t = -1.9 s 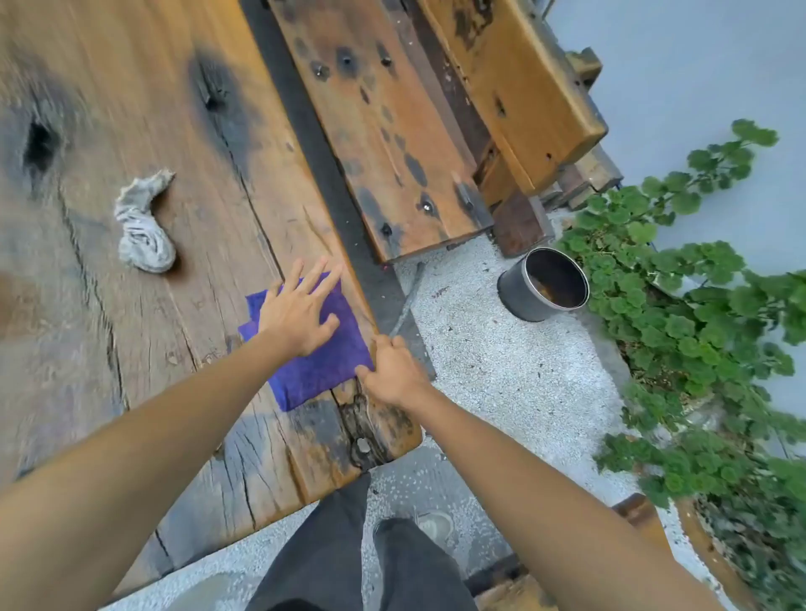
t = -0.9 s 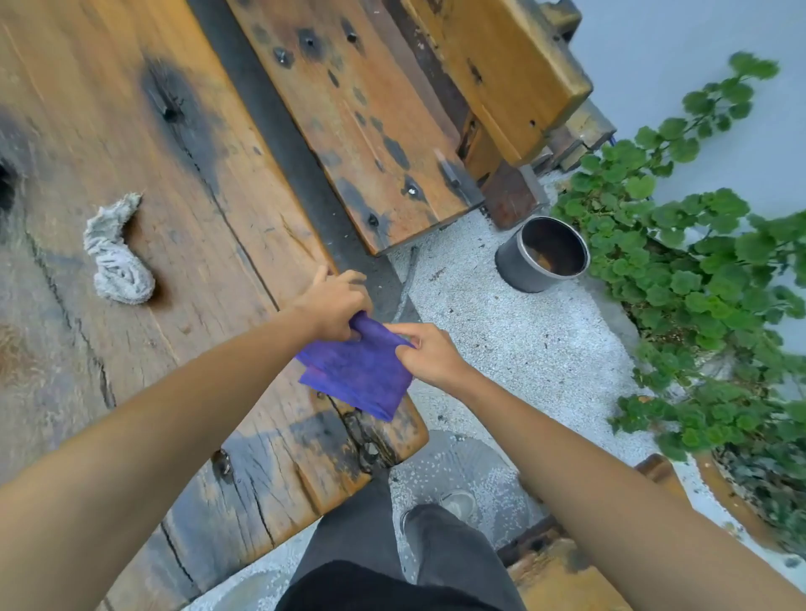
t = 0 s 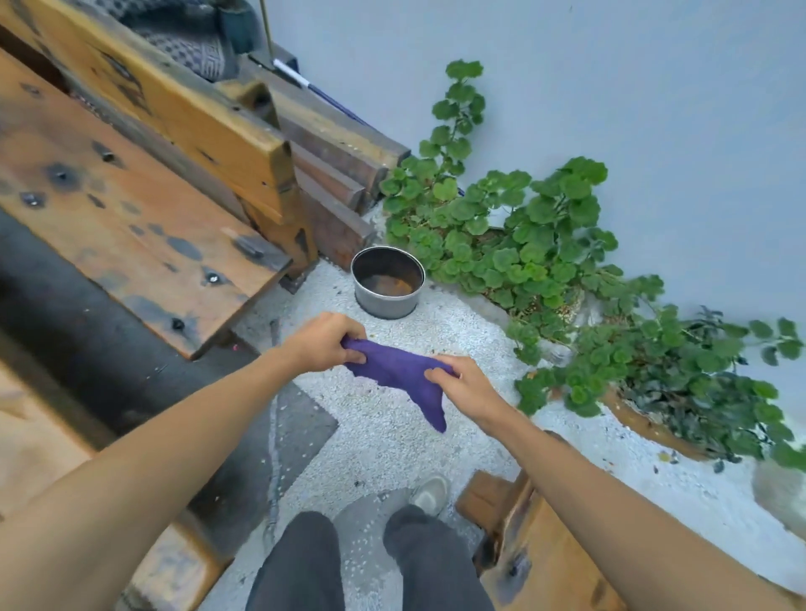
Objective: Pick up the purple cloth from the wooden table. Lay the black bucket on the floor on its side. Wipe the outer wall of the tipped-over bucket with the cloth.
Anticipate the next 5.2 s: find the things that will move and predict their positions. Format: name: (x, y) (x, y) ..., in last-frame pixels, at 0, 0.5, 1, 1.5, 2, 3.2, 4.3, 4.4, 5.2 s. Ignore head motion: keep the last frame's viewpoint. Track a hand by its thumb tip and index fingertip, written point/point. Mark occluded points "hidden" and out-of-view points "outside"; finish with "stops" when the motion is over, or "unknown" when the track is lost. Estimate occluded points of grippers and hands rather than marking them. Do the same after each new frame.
purple cloth: (403, 373) (421, 357) (419, 341) (426, 330) (439, 323) (412, 330) (381, 323) (381, 324) (370, 344)
black bucket with metal rim: (388, 282) (388, 282) (388, 282) (387, 283) (393, 324) (389, 359) (374, 362) (378, 363) (375, 373)
left hand: (361, 360)/(353, 353) (402, 328)/(396, 329) (405, 312)/(409, 310) (387, 300)/(396, 294) (389, 296)/(393, 296) (401, 336)/(403, 309) (363, 326)/(360, 316) (364, 328)/(360, 324) (349, 341)/(352, 331)
right hand: (430, 375)/(432, 388) (416, 360)/(419, 353) (413, 340)/(412, 334) (427, 317)/(427, 317) (448, 312)/(443, 314) (393, 323)/(400, 304) (377, 326)/(381, 329) (378, 328)/(380, 329) (351, 355)/(350, 342)

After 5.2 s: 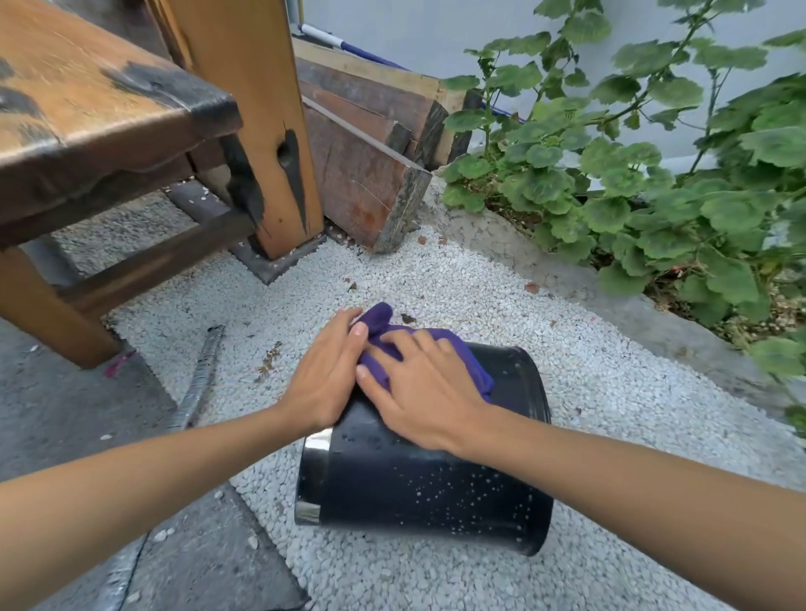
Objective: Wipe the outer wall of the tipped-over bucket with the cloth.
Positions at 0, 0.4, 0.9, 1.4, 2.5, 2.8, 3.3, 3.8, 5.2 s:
purple cloth: (422, 346) (420, 348) (475, 366) (387, 350) (497, 385) (558, 388) (592, 429) (593, 368) (461, 380)
black bucket with metal rim: (424, 447) (418, 446) (418, 442) (419, 452) (428, 443) (460, 414) (477, 406) (490, 422) (511, 420)
left hand: (361, 325)/(372, 316) (352, 334)/(353, 305) (389, 365)/(395, 332) (357, 334)/(366, 320) (378, 435)/(382, 380) (448, 394)/(454, 363) (483, 352)/(502, 333) (411, 318)/(444, 287) (409, 328)/(428, 320)
right hand: (362, 368)/(364, 342) (341, 384)/(334, 350) (429, 392)/(427, 338) (385, 361)/(378, 347) (477, 436)/(482, 367) (554, 386)/(553, 365) (589, 387)/(581, 382) (560, 334)/(575, 351) (389, 450)/(420, 359)

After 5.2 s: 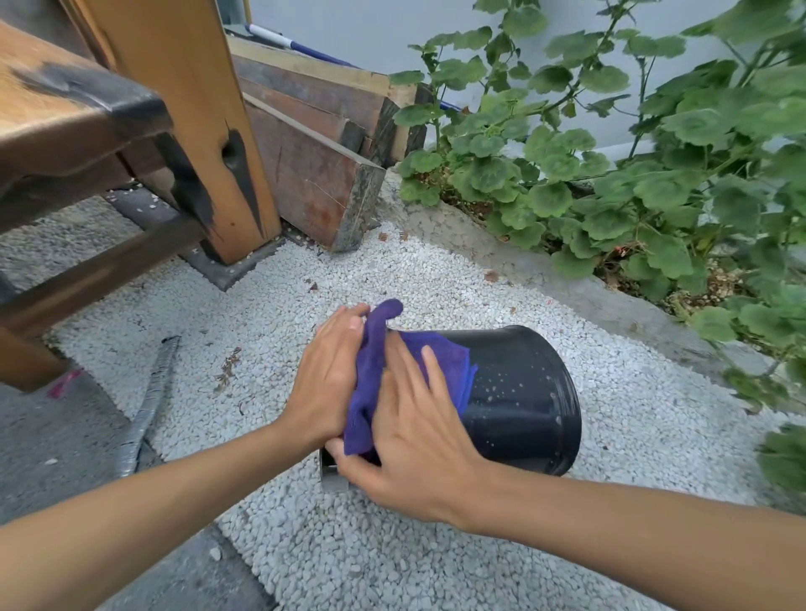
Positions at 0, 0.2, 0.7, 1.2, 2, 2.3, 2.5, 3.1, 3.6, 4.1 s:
purple cloth: (409, 368) (416, 371) (488, 378) (485, 325) (474, 293) (500, 284) (495, 281) (461, 277) (493, 272) (372, 327)
black bucket with metal rim: (460, 403) (460, 402) (428, 406) (439, 356) (429, 329) (425, 323) (418, 319) (426, 309) (419, 306) (440, 305)
left hand: (354, 320)/(376, 312) (373, 323)/(391, 296) (386, 298)/(407, 332) (412, 382)/(413, 312) (403, 284)/(386, 250) (399, 275)/(383, 242) (388, 265)/(381, 240) (389, 254)/(373, 230) (372, 238)/(376, 224) (392, 275)/(390, 236)
right hand: (339, 443)/(369, 351) (352, 448)/(372, 368) (466, 451)/(491, 378) (463, 337)/(498, 309) (433, 332)/(457, 295) (479, 324)/(504, 294) (455, 310)/(472, 275) (429, 335)/(447, 286) (477, 309)/(485, 264) (373, 355)/(376, 299)

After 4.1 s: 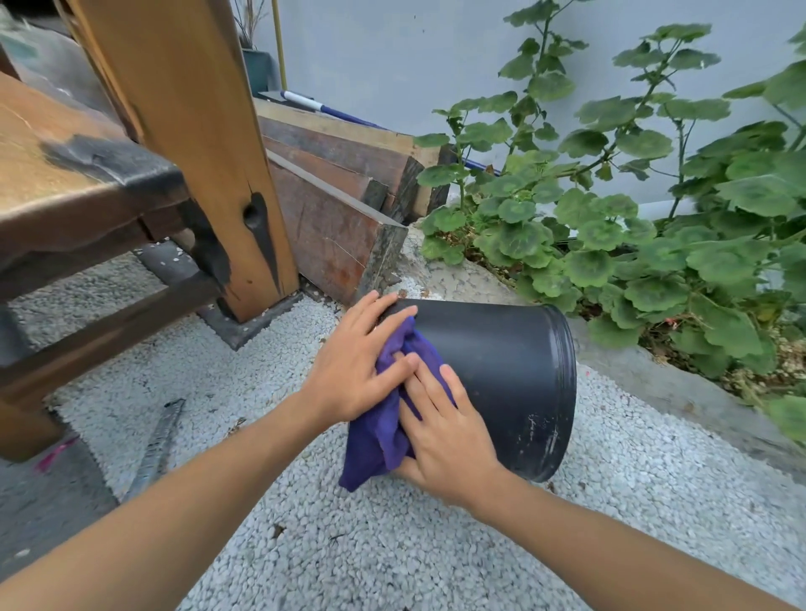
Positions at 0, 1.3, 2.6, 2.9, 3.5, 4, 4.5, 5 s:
purple cloth: (388, 409) (520, 365) (420, 405) (441, 418) (524, 428) (557, 468) (538, 375) (357, 333)
black bucket with metal rim: (466, 388) (457, 390) (435, 439) (434, 440) (431, 443) (432, 442) (427, 455) (425, 482)
left hand: (412, 354)/(411, 307) (413, 331)/(386, 328) (359, 387)/(367, 354) (371, 397)/(368, 360) (371, 398)/(362, 363) (360, 426)/(340, 400) (372, 356)/(357, 334) (328, 321)/(338, 361)
right hand: (388, 443)/(393, 376) (539, 357)/(524, 344) (356, 483)/(375, 424) (404, 507)/(406, 427) (539, 455)/(529, 406) (574, 427)/(546, 460) (541, 333)/(538, 363) (356, 338)/(369, 351)

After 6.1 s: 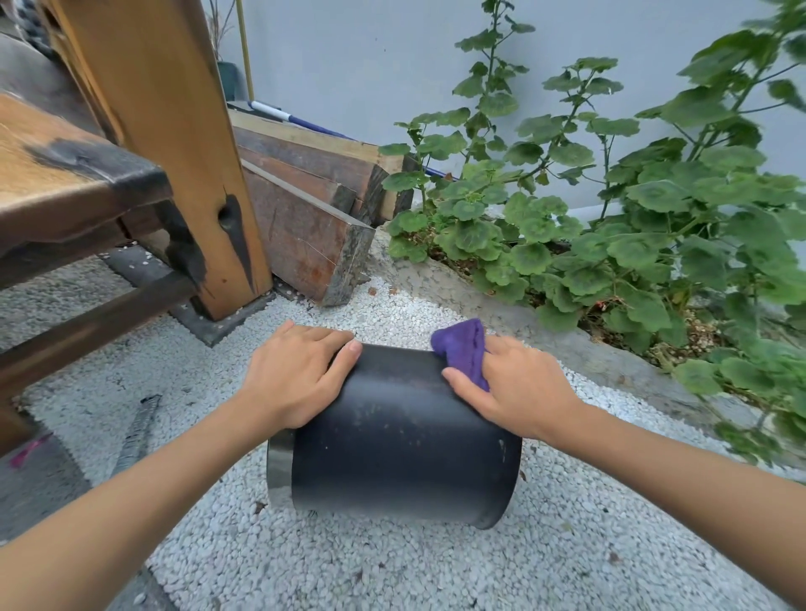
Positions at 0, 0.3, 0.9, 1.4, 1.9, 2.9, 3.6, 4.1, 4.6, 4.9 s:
purple cloth: (462, 350) (498, 309) (412, 380) (462, 367) (410, 376) (464, 358) (461, 353) (459, 364) stops
black bucket with metal rim: (397, 432) (398, 430) (394, 425) (388, 421) (392, 422) (397, 400) (394, 388) (392, 378) (392, 371) (390, 367)
left hand: (353, 337)/(352, 352) (337, 314)/(345, 344) (348, 312)/(337, 348) (334, 331)/(342, 335) (332, 334)/(340, 330) (408, 345)/(405, 319) (422, 356)/(417, 325) (424, 356)/(420, 325) (419, 396)/(424, 355) (420, 382)/(425, 345)
right hand: (447, 366)/(475, 377) (480, 314)/(496, 352) (396, 449)/(382, 382) (469, 406)/(466, 360) (430, 417)/(395, 370) (461, 392)/(474, 340) (460, 390)/(471, 339) (459, 414)/(467, 357) (457, 401)/(465, 350) (453, 414)/(464, 358)

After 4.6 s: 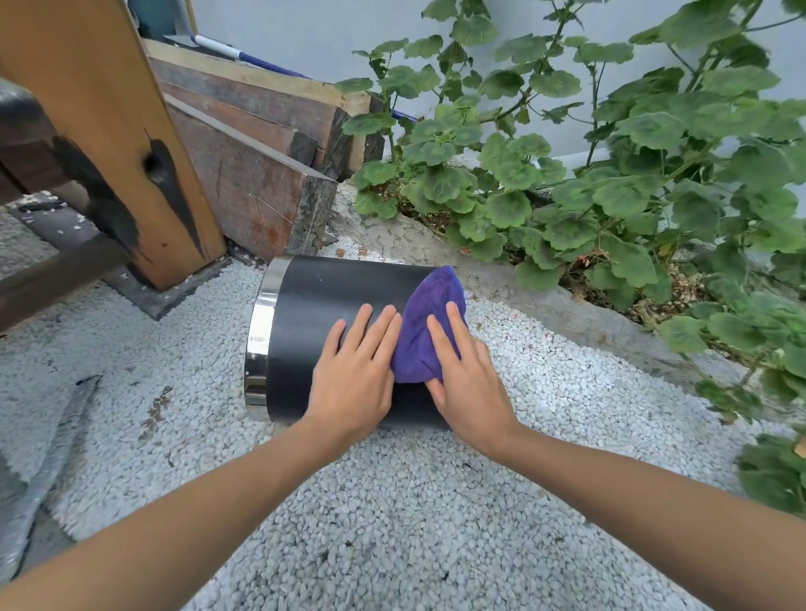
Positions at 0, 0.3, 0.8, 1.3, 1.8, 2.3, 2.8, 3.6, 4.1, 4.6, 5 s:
purple cloth: (426, 328) (425, 329) (425, 369) (420, 376) (449, 331) (440, 321) (426, 320) (430, 308) (423, 273) (431, 272) (431, 278)
black bucket with metal rim: (353, 340) (350, 337) (353, 337) (350, 337) (359, 361) (353, 348) (347, 342) (345, 322) (354, 298) (356, 291) (352, 285)
left hand: (383, 367)/(389, 322) (384, 351)/(390, 310) (369, 361)/(381, 318) (320, 372)/(310, 323) (335, 297)/(305, 283) (388, 338)/(376, 288) (382, 322)/(365, 281) (376, 281)/(366, 250) (397, 286)/(403, 246) (402, 268)/(402, 222) (403, 249)/(402, 212)
right hand: (426, 371)/(434, 315) (421, 385)/(433, 323) (440, 367)/(428, 346) (437, 363)/(430, 341) (446, 290)/(441, 309) (432, 272)/(436, 288) (419, 288)/(430, 285) (417, 348)/(439, 294) (423, 286)/(441, 242) (422, 299)/(443, 254) (421, 325)/(439, 275)

